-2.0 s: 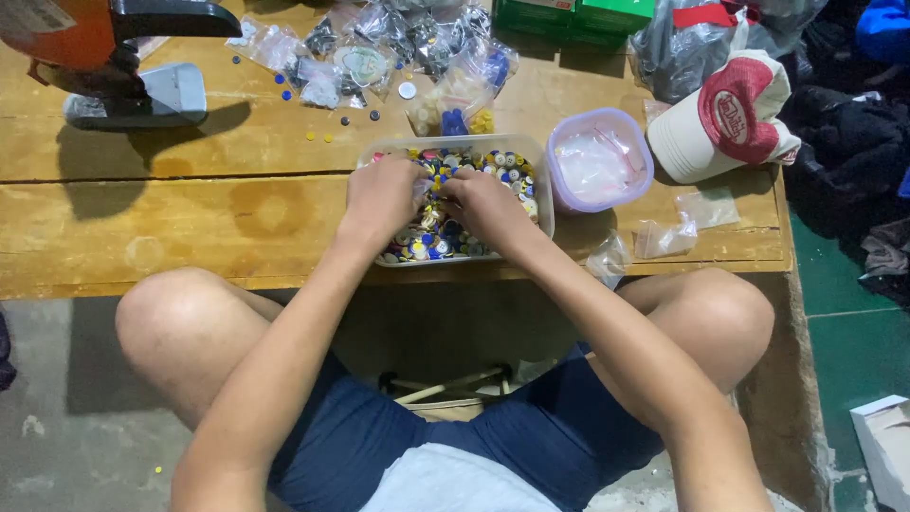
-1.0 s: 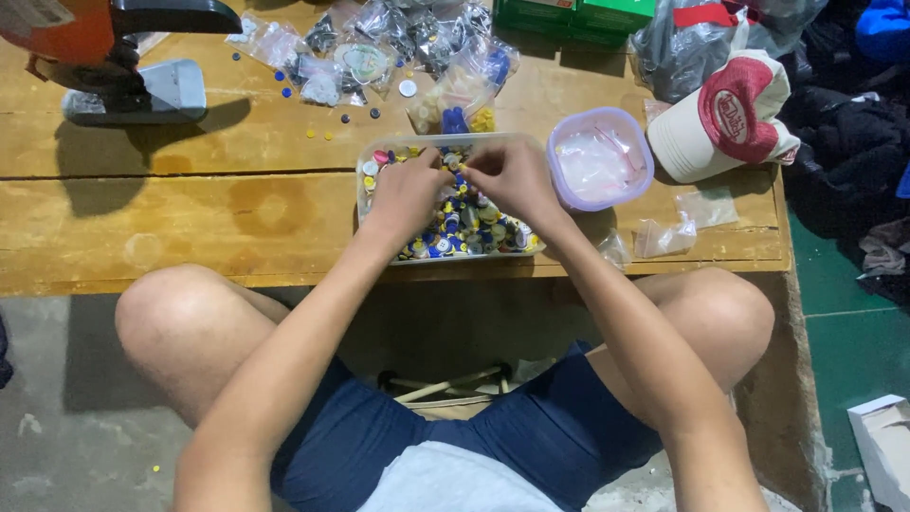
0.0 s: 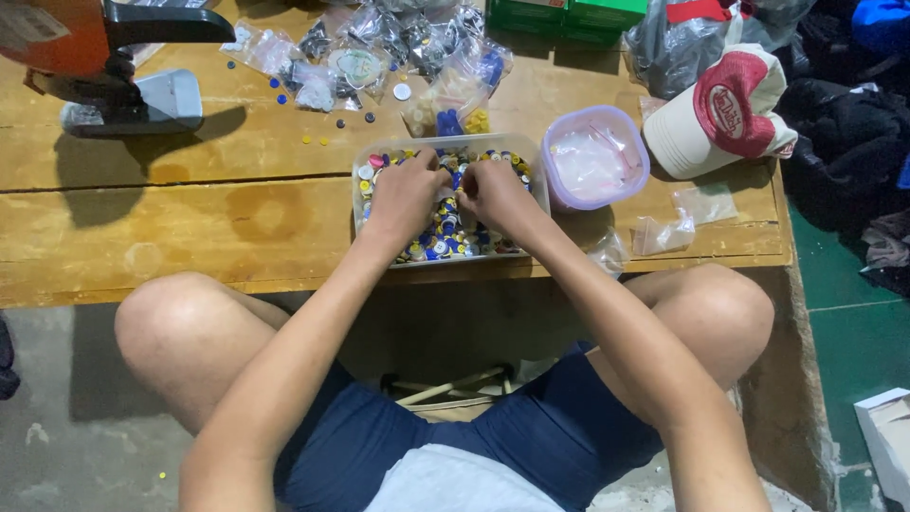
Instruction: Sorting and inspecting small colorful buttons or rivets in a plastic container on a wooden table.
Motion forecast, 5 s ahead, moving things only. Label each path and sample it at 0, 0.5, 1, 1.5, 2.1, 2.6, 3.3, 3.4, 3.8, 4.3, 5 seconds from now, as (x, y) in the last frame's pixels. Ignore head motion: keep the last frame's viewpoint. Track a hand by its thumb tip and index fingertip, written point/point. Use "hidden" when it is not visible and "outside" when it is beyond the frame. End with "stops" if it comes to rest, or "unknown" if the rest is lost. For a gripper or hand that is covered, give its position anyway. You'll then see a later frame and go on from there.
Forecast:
small clear zip bag: (442, 186) (437, 184) (417, 163) (412, 156) (410, 154) (426, 172) (435, 183) (435, 182) (440, 181) (447, 179) (464, 138)
left hand: (435, 192)/(443, 189) (441, 179)/(447, 179) (449, 165)/(450, 163) (450, 156)/(451, 149) (445, 156)/(452, 144) (451, 180)/(451, 160) (455, 198)/(456, 169) (452, 201)/(456, 165) (457, 196)/(472, 163) (454, 196)/(475, 189) (455, 151)/(450, 152)
right hand: (462, 196)/(464, 193) (452, 181)/(467, 180) (448, 176)/(451, 157) (448, 158)/(449, 141) (453, 156)/(455, 142) (446, 163)/(445, 145) (446, 186)/(438, 186) (434, 191)/(440, 195) (442, 175)/(446, 174) (447, 171)/(456, 176) (476, 130)/(489, 155)

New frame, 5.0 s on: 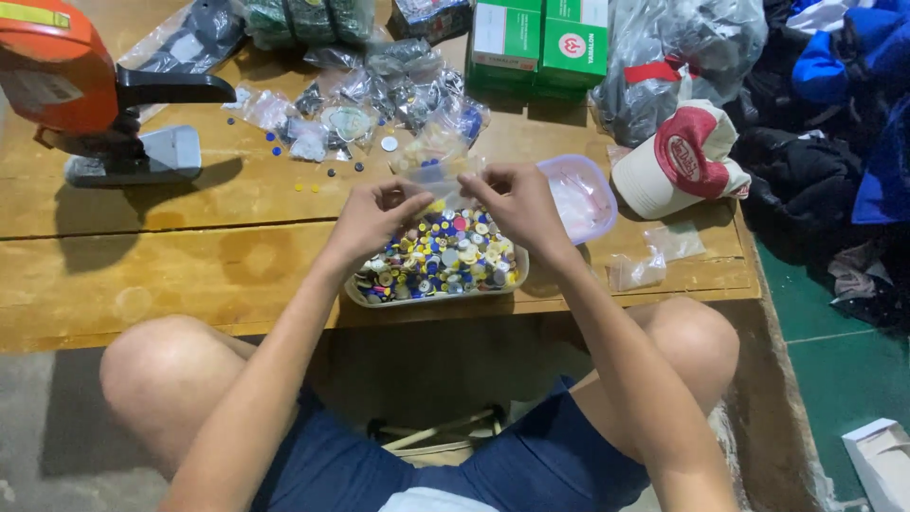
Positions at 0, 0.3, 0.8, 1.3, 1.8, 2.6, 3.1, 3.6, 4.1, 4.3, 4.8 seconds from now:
small clear zip bag: (442, 186) (428, 225) (418, 218) (415, 199) (410, 239) (395, 204) (399, 208) (407, 235) (397, 212) (393, 207) (390, 201)
left hand: (435, 197)/(430, 199) (443, 197)/(445, 181) (430, 196)/(442, 179) (430, 199)/(432, 193) (417, 233)/(400, 233) (410, 195)/(405, 199) (422, 200)/(404, 197) (420, 254)/(407, 230) (426, 229)/(425, 218) (423, 215)/(422, 209) (421, 211)/(419, 202)
right hand: (453, 180)/(465, 201) (427, 220)/(436, 228) (430, 227)/(425, 219) (436, 213)/(430, 208) (466, 257)/(475, 237) (457, 220)/(448, 215) (458, 238)/(453, 226) (431, 263)/(422, 255) (427, 227)/(427, 213) (433, 218)/(429, 203) (429, 213)/(425, 197)

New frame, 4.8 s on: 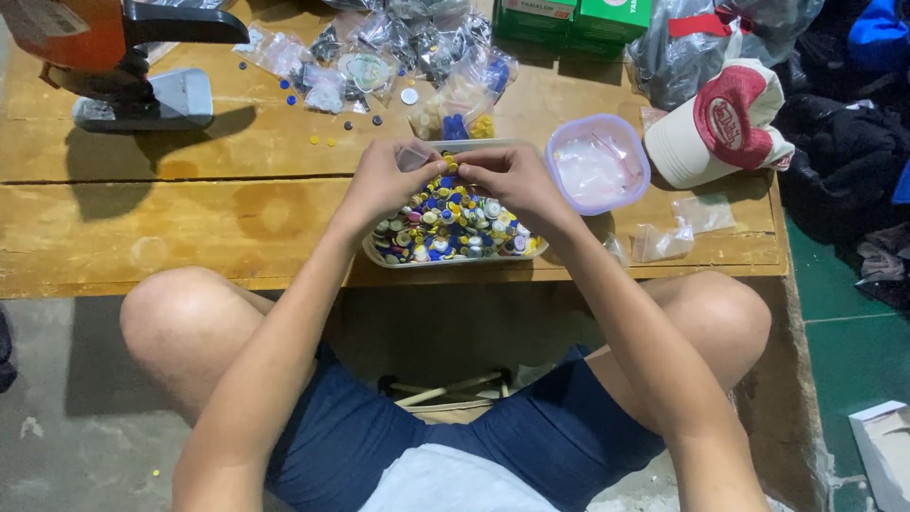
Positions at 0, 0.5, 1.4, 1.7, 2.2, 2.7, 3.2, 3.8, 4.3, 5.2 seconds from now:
small clear zip bag: (412, 158) (416, 157) (422, 164) (420, 160) (417, 157) (425, 166) (427, 166) (434, 170) stops
small yellow button: (449, 161) (449, 163) (455, 163) (458, 168) (461, 166) (462, 171) (462, 168) (466, 168) (471, 168) (480, 168)
left hand: (444, 169)/(443, 160) (448, 171)/(449, 159) (451, 161)/(457, 148) (448, 157)/(453, 146) (445, 155)/(450, 144) (452, 167)/(462, 154) (445, 170)/(456, 154) (456, 173)/(466, 161) (443, 184)/(449, 173) (460, 197)/(456, 177)
right hand: (454, 171)/(450, 154) (452, 171)/(450, 156) (465, 155)/(454, 150) (463, 159)/(451, 151) (468, 170)/(451, 149) (464, 173)/(454, 155) (472, 174)/(454, 147) (468, 179)/(452, 150) (459, 181)/(445, 161) (488, 171)/(460, 147)

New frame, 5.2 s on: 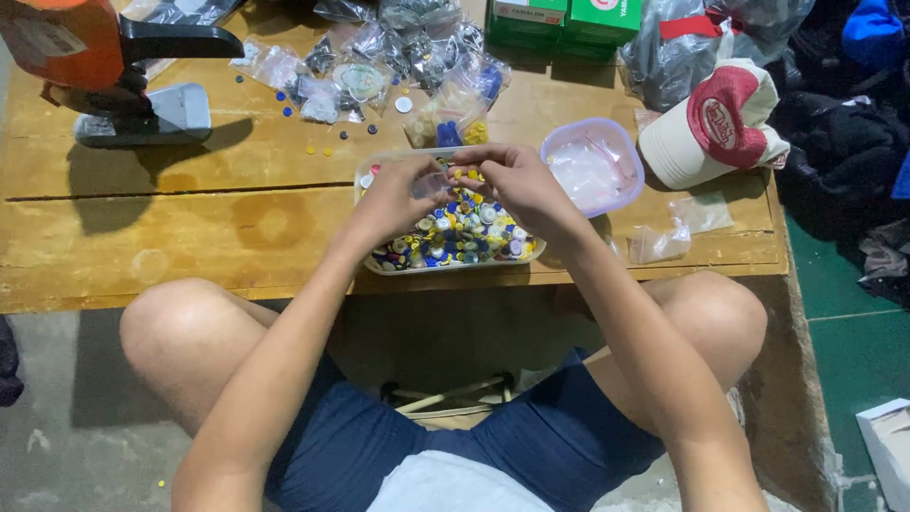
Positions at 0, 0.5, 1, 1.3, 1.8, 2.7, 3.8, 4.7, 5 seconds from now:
small clear zip bag: (428, 185) (440, 194) (443, 194) (444, 194) (414, 168) (416, 198) (414, 182) (423, 205) (431, 209)
left hand: (453, 204)/(449, 184) (455, 209)/(449, 181) (459, 206)/(454, 176) (462, 206)/(458, 177) (438, 163)/(432, 163) (429, 211)/(418, 199) (436, 199)/(423, 184) (428, 225)/(436, 199) (428, 225)/(437, 205)
right hand: (480, 178)/(451, 154) (466, 192)/(447, 153) (458, 193)/(437, 160) (464, 185)/(447, 156) (500, 211)/(497, 192) (491, 200)/(481, 196) (486, 190)/(474, 189) (461, 225)/(454, 221) (456, 226)/(448, 223)

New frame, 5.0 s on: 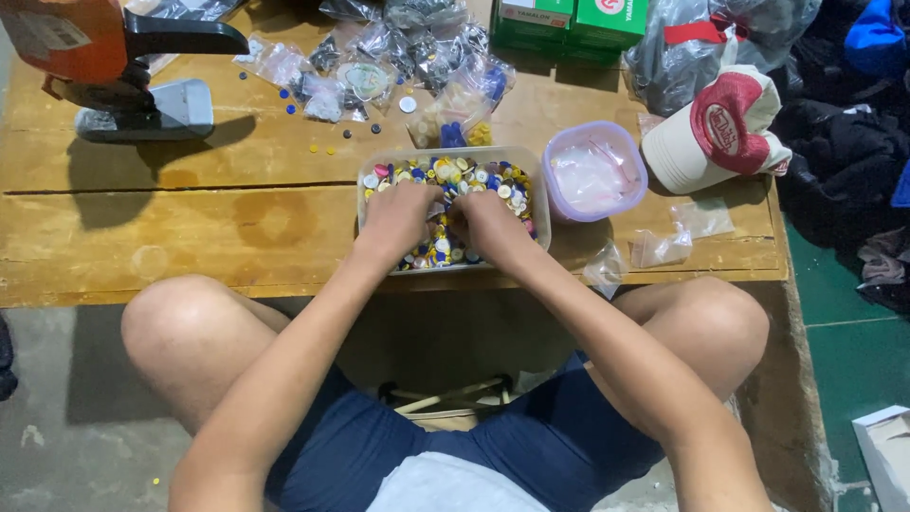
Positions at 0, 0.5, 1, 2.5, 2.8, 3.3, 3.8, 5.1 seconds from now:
small clear zip bag: (434, 209) (420, 184) (417, 176) (423, 202) (419, 185) (415, 178) (412, 172) (440, 222)
left hand: (431, 226)/(440, 205) (446, 201)/(449, 192) (451, 187)/(450, 180) (428, 206)/(433, 197) (445, 194)/(450, 183) (446, 185)/(451, 172) (440, 185)/(445, 178) (438, 225)/(443, 220)
right hand: (459, 227)/(451, 223) (452, 194)/(450, 187) (451, 185)/(451, 175) (458, 209)/(461, 208) (450, 185)/(449, 194) (455, 181)/(451, 181) (472, 160)/(473, 151) (485, 171)/(461, 164)

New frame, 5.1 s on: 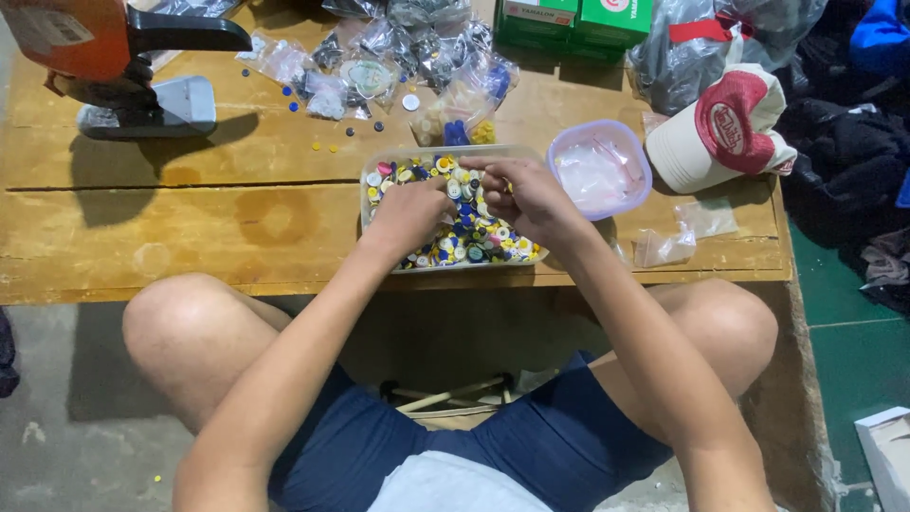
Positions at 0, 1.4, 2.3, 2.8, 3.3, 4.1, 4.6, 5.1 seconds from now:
small clear zip bag: (444, 220) (440, 233) (437, 225) (423, 204) (419, 189) (436, 182) (439, 234) (426, 211)
left hand: (442, 223)/(447, 218) (441, 242)/(453, 234) (441, 239)/(441, 226) (428, 213)/(435, 206) (437, 198)/(445, 192) (468, 178)/(470, 173) (441, 250)/(445, 235) (434, 221)/(443, 211)
right hand: (490, 169)/(466, 162) (478, 185)/(455, 181) (480, 203)/(480, 191) (461, 231)/(452, 226) (453, 232)/(451, 228) (470, 175)/(459, 177) (488, 230)/(480, 224) (470, 223)/(475, 218)

